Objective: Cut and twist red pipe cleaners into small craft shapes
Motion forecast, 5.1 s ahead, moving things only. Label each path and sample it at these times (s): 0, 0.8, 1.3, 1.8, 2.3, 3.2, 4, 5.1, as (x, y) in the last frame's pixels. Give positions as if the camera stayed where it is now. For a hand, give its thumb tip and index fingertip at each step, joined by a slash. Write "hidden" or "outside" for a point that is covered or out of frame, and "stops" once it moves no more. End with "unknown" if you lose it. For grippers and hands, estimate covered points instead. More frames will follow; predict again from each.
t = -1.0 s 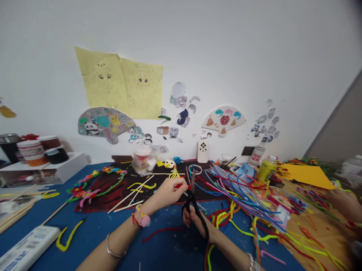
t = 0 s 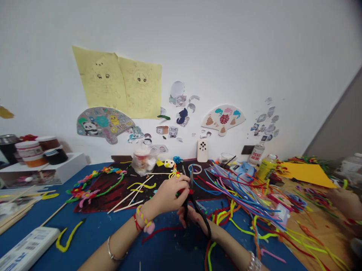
black-handled scissors: (191, 197) (188, 196) (200, 193) (195, 189) (193, 186) stops
short red pipe cleaner piece: (186, 191) (168, 174) (174, 176) (180, 178) (190, 194) (193, 197) (188, 200) (188, 197)
left hand: (187, 190)/(187, 197) (175, 171)/(174, 178) unknown
right hand: (195, 212)/(179, 216) (188, 217)/(181, 211) (194, 197)/(199, 205) (201, 194)/(200, 186) (197, 193)/(196, 193) (197, 193)/(196, 196) (191, 201)/(190, 206) (188, 203)/(189, 216)

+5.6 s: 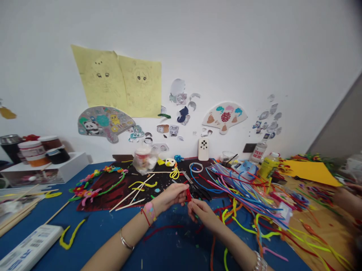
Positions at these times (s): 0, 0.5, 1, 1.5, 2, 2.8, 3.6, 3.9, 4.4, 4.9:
short red pipe cleaner piece: (188, 196) (190, 194) (188, 200) (191, 205) (189, 199) (189, 197) (188, 193) (180, 189) (186, 200) (177, 213)
left hand: (190, 186)/(185, 195) (190, 188)/(189, 192) (189, 190)/(189, 193) (192, 194)/(191, 198) (187, 192)/(187, 195) (191, 191)/(185, 198) (186, 182)/(178, 189) (179, 178)/(172, 184) (190, 192)/(185, 198) (179, 211)/(181, 220)
right hand: (189, 201)/(191, 214) (189, 200)/(191, 213) (186, 205)/(184, 217) (193, 201)/(185, 204) (188, 202)/(185, 207) (191, 202)/(195, 216) (194, 199)/(195, 215) (191, 198)/(189, 208) (186, 205)/(183, 214) (178, 221)/(179, 234)

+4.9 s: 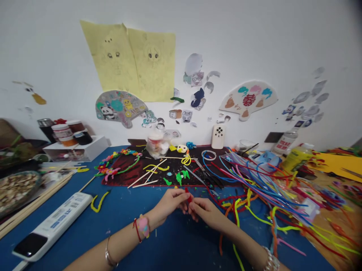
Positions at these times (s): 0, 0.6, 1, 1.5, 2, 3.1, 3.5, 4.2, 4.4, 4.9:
short red pipe cleaner piece: (189, 196) (182, 208) (182, 212) (182, 214) (182, 214) (183, 208) (184, 209) (186, 217) (188, 220) (189, 226)
left hand: (191, 195)/(193, 203) (180, 200)/(185, 210) (182, 203)/(185, 212) (182, 203)/(185, 211) (183, 206)/(184, 214) (183, 205)/(183, 207) (184, 207)/(184, 209) (184, 215)/(187, 220) (185, 220)/(188, 223) (183, 227)/(188, 229)
right hand: (190, 203)/(190, 215) (185, 211)/(197, 226) (184, 221)/(188, 239) (187, 223)/(184, 222) (188, 230)/(180, 229) (193, 212)/(184, 209) (190, 211)/(185, 210) (186, 218)/(187, 223) (188, 222)/(188, 227) (190, 224)/(187, 237)

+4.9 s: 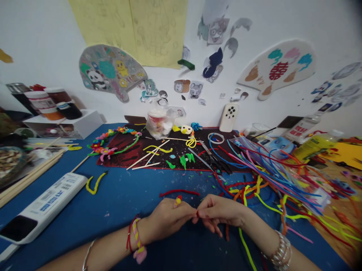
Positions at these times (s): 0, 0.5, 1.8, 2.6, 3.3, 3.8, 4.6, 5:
short red pipe cleaner piece: (197, 215) (199, 214) (194, 202) (193, 206) (192, 202) (193, 195) (192, 192) (194, 198)
left hand: (191, 215)/(196, 218) (194, 211)/(192, 214) (192, 195)/(186, 203) (192, 198)/(189, 209) (191, 195)/(188, 207) (186, 188)/(185, 199) (186, 190)/(184, 201) (192, 200)/(192, 210)
right hand: (198, 214)/(193, 224) (202, 214)/(201, 224) (201, 209)/(209, 223) (197, 213)/(205, 223) (194, 205)/(196, 214) (198, 190)/(196, 208) (199, 187)/(204, 201) (197, 189)/(204, 206)

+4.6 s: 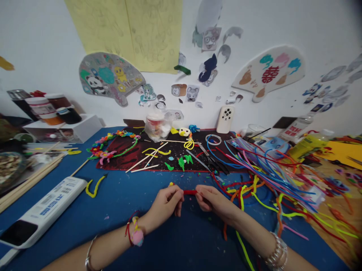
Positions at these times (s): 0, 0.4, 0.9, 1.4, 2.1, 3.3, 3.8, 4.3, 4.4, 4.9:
short red pipe cleaner piece: (189, 193) (192, 198) (191, 197) (190, 197) (188, 201) (187, 209) (186, 205) (186, 197) stops
left hand: (183, 190)/(183, 202) (190, 200)/(190, 210) (190, 197)/(191, 204) (191, 197)/(192, 205) (191, 201)/(191, 212) (190, 203)/(191, 215) (189, 199)/(190, 210) (187, 193)/(188, 202) (186, 193)/(188, 200) (185, 191)/(188, 197)
right hand: (196, 188)/(201, 201) (195, 190)/(202, 206) (193, 189)/(198, 206) (191, 192)/(193, 198) (192, 198)/(186, 196) (198, 203)/(195, 203) (201, 202)/(190, 198) (195, 196)/(189, 195) (194, 196)/(189, 197) (186, 199)/(184, 206)

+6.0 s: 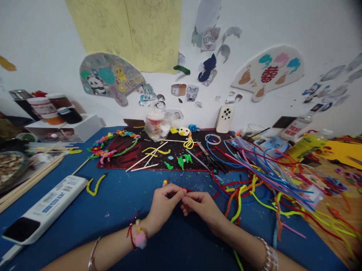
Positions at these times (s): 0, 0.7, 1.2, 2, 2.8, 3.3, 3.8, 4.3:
black-handled scissors: (209, 157) (209, 157) (209, 157) (209, 157) (209, 157) (210, 157) (220, 144) (204, 170)
short red pipe cleaner piece: (184, 196) (185, 192) (186, 194) (187, 200) (186, 197) (185, 190) (180, 184) (170, 174)
left hand: (185, 190)/(186, 195) (186, 193)/(184, 190) (186, 197)/(187, 195) (188, 205)/(189, 203) (186, 193)/(185, 205) (186, 190)/(186, 197) (180, 187)/(181, 189) (171, 176)/(173, 179)
right hand: (182, 197)/(180, 205) (186, 196)/(184, 205) (190, 198)/(186, 199) (192, 204)/(190, 207) (209, 174)/(205, 171) (216, 169)/(220, 168) (227, 159)/(221, 160) (214, 212)/(200, 194)

